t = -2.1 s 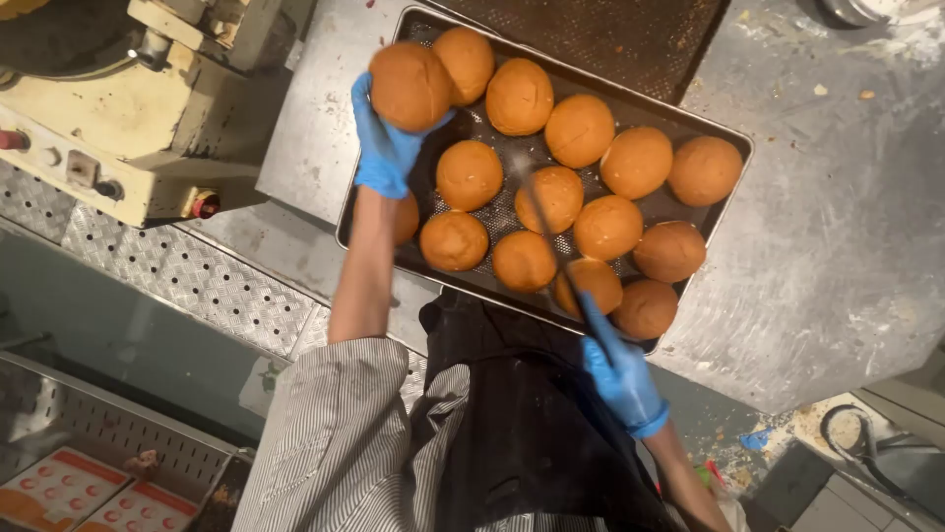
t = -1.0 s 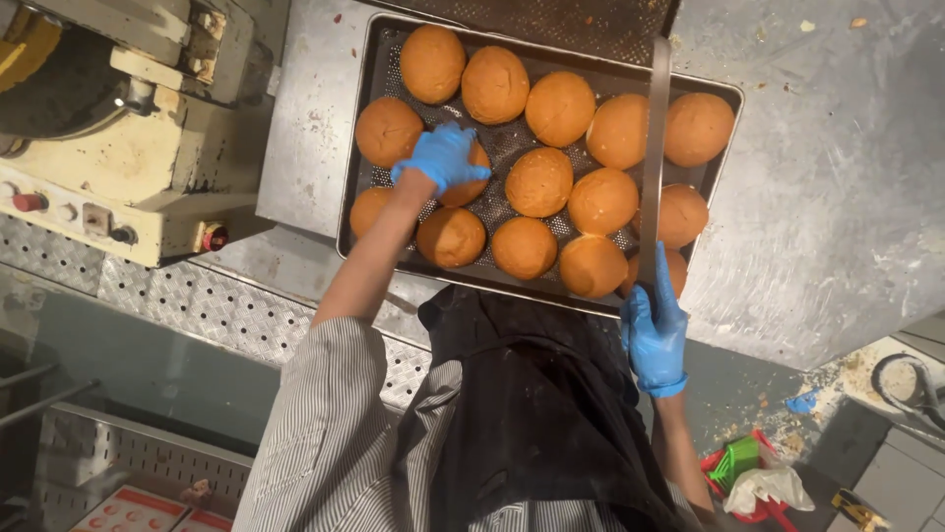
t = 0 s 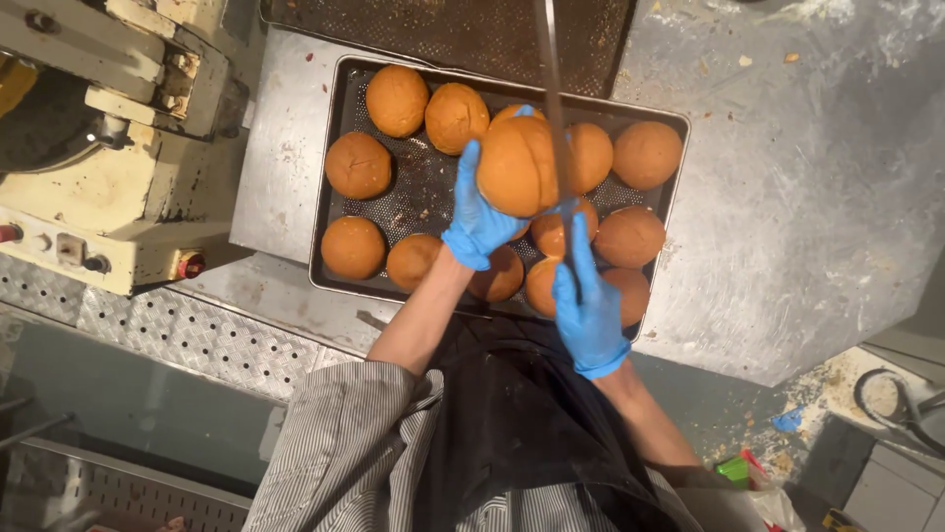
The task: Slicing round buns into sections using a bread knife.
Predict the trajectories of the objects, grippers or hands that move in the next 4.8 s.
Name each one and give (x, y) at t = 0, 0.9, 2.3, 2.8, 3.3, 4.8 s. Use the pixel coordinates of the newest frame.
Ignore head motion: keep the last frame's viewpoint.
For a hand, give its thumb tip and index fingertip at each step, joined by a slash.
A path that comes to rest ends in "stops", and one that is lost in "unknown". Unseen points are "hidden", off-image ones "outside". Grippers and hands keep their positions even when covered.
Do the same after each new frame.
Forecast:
long bread knife: (561, 148) (527, 173) hidden (515, 122) (528, 171) (493, 112)
round golden bun: (521, 166) (514, 140) (419, 97) (498, 146) (505, 147) (507, 135)
left hand: (470, 142)/(528, 122) (454, 126)/(505, 86) (356, 104)/(398, 70) (441, 129)/(493, 93) (448, 132)/(486, 88) (433, 129)/(480, 87)
right hand: (561, 269)/(581, 218) (550, 287)/(557, 238) (598, 342)/(591, 303) (525, 246)/(538, 190) (539, 276)/(551, 234) (529, 263)/(538, 212)

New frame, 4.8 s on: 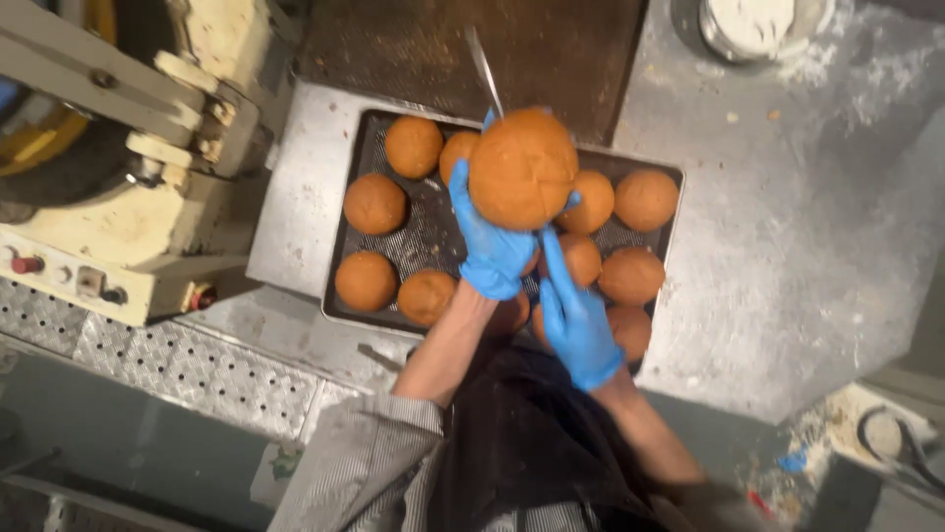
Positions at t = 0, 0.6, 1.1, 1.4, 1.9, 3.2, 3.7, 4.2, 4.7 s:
long bread knife: (509, 148) (578, 248) (536, 153) (543, 154) (542, 155) (505, 170) (498, 230) (692, 240) (648, 221)
round golden bun: (523, 168) (432, 138) (462, 182) (467, 180) (468, 182) (406, 170) (400, 157) (451, 194) (435, 208)
round golden bun: (425, 297) (425, 297) (425, 297) (425, 297) (425, 297) (425, 297) (425, 297) (425, 297) (427, 269)
left hand: (454, 161)/(498, 125) (384, 134)/(435, 103) (449, 155)/(492, 116) (459, 157)/(499, 119) (457, 160)/(496, 123) (430, 159)/(485, 118) (411, 154)/(451, 123) (440, 184)/(448, 182) (458, 278)/(437, 253)
right hand: (541, 289)/(550, 241) (593, 335)/(601, 288) (538, 279)/(560, 230) (545, 281)/(566, 231) (544, 285)/(563, 238) (523, 290)/(534, 235) (525, 312)/(529, 265) (677, 332)/(698, 286) (643, 322)/(658, 277)

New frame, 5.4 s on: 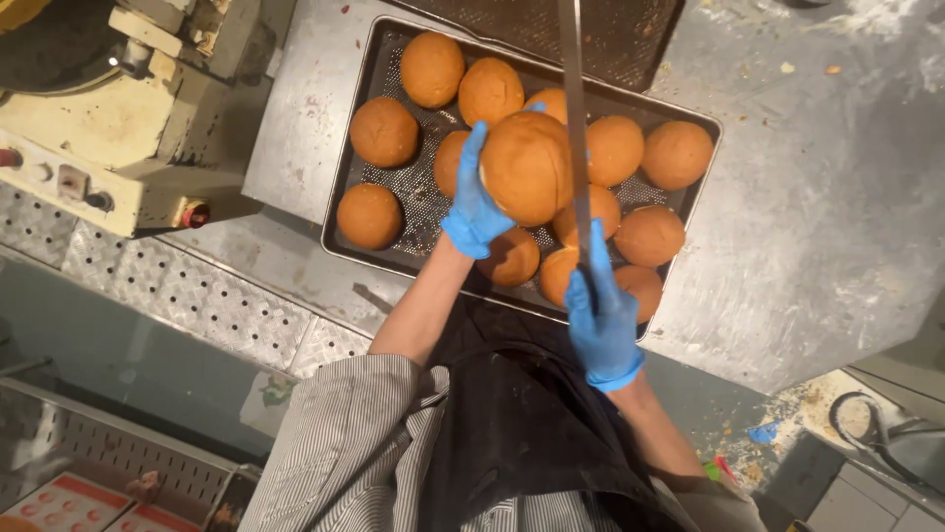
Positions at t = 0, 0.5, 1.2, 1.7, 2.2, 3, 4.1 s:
long bread knife: (579, 155) (573, 147) (565, 137) (558, 130) (546, 171) (543, 137) (555, 126)
round golden bun: (529, 168) (549, 168) (548, 155) (539, 132) (503, 111) (475, 109) (508, 146)
left hand: (474, 123)/(541, 106) (509, 117)/(584, 120) (488, 132)/(566, 117) (492, 113)/(559, 99) (469, 101)/(548, 77) (470, 108)/(541, 74) (467, 122)/(541, 95)
right hand: (575, 274)/(595, 227) (569, 269)/(592, 221) (559, 263)/(578, 215) (557, 262)/(570, 227) (556, 296)/(570, 252) (554, 281)/(571, 236) (549, 252)/(570, 195)

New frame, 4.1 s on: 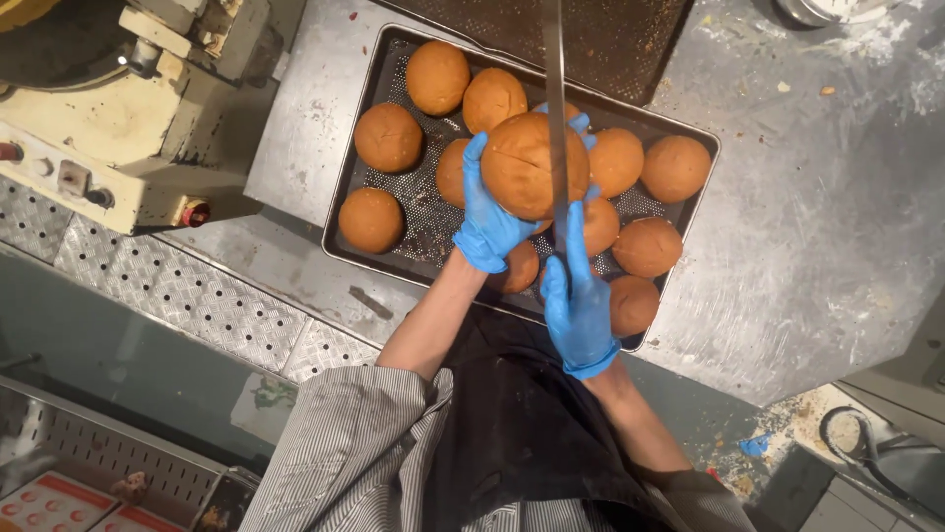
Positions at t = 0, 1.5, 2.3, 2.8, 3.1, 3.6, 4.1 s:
long bread knife: (560, 140) (549, 180) (545, 154) (589, 269) (585, 165) (568, 161) (554, 172)
round golden bun: (534, 166) (528, 152) (543, 152) (448, 106) (535, 162) (542, 169) (530, 153)
left hand: (473, 134)/(546, 110) (455, 124)/(525, 84) (473, 128)/(549, 106) (392, 105)/(438, 81) (485, 142)/(518, 119) (484, 156)/(530, 126) (471, 139)/(514, 107)
right hand: (551, 263)/(573, 208) (556, 301)/(573, 253) (550, 283)/(564, 235) (604, 358)/(607, 315) (575, 282)/(597, 233) (559, 279)/(580, 231) (555, 298)/(574, 248)

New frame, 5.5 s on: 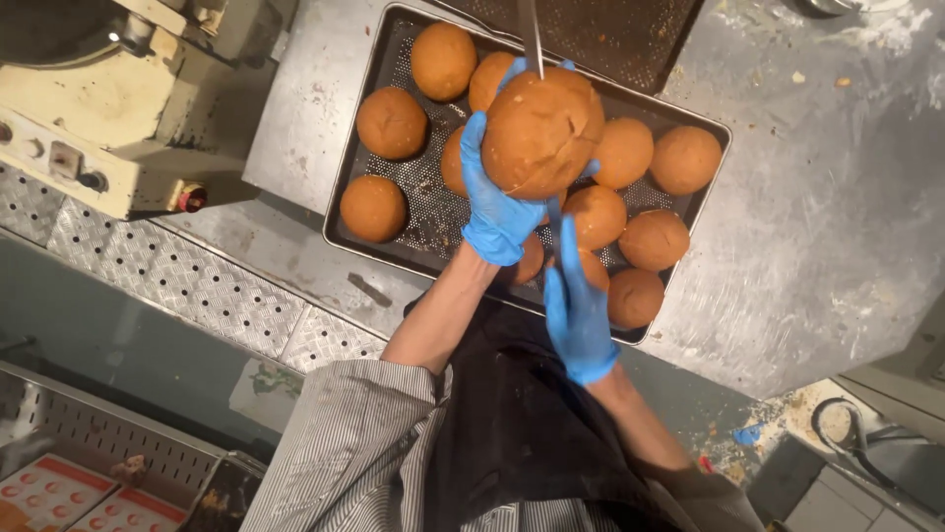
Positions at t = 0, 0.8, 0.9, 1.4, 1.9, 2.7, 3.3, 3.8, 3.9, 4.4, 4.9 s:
long bread knife: (546, 148) (643, 237) (658, 216) (659, 214) (665, 206) (598, 189) (616, 139) (599, 128) (593, 129) (574, 126) (633, 242)
round golden bun: (542, 132) (431, 203) (447, 224) stops
round golden bun: (526, 259) (526, 259) (526, 259) (532, 245) (537, 256) (600, 161) (610, 158) (607, 143) (603, 140) (583, 111) (507, 78)
left hand: (479, 115)/(545, 87) (399, 187)/(418, 179) (422, 206)/(426, 197) (539, 239)/(516, 208) (527, 251)/(525, 242) (546, 138)/(579, 111) (561, 135)/(593, 127) (536, 135)/(582, 101) (531, 134)/(578, 84) (509, 97)/(568, 76) (439, 76)/(486, 50)
right hand: (551, 271)/(569, 220) (652, 340)/(662, 293) (661, 324)/(676, 278) (657, 315)/(678, 271) (653, 309)/(676, 270) (592, 303)/(615, 259) (596, 263)/(620, 215) (581, 261)/(603, 217) (573, 257)/(599, 212) (567, 258)/(587, 209) (628, 340)/(642, 298)

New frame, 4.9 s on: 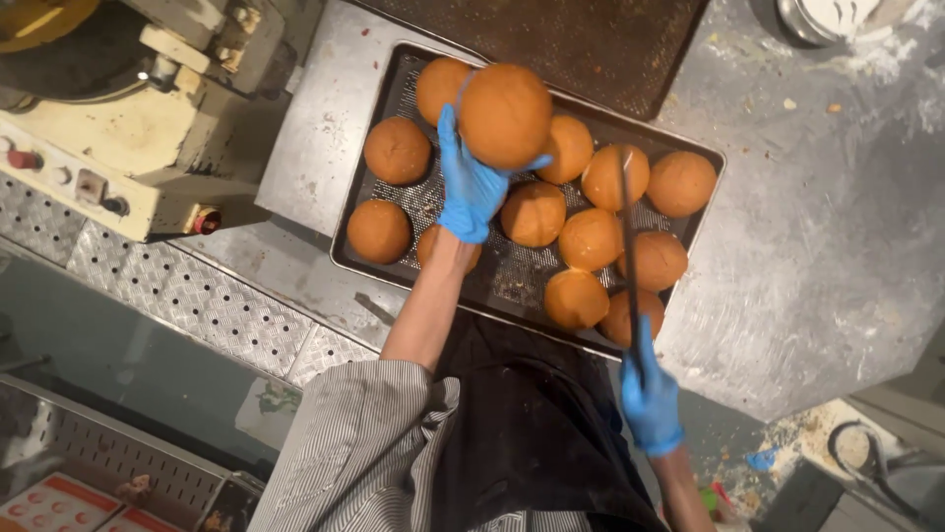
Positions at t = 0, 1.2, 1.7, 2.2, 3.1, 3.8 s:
long bread knife: (631, 266) (564, 163) (559, 179) (543, 135) (539, 206) (598, 168)
round golden bun: (503, 115) (550, 137) (546, 161) (541, 144) (518, 118) (555, 169)
left hand: (443, 112)/(486, 88) (482, 124)/(531, 77) (477, 144)/(529, 96) (468, 133)/(526, 86) (452, 117)/(501, 86) (503, 149)/(551, 118)
right hand: (628, 362)/(640, 321) (567, 295)/(586, 246) (560, 296)/(576, 246) (542, 276)/(558, 226) (556, 309)/(568, 263) (582, 288)/(607, 246)

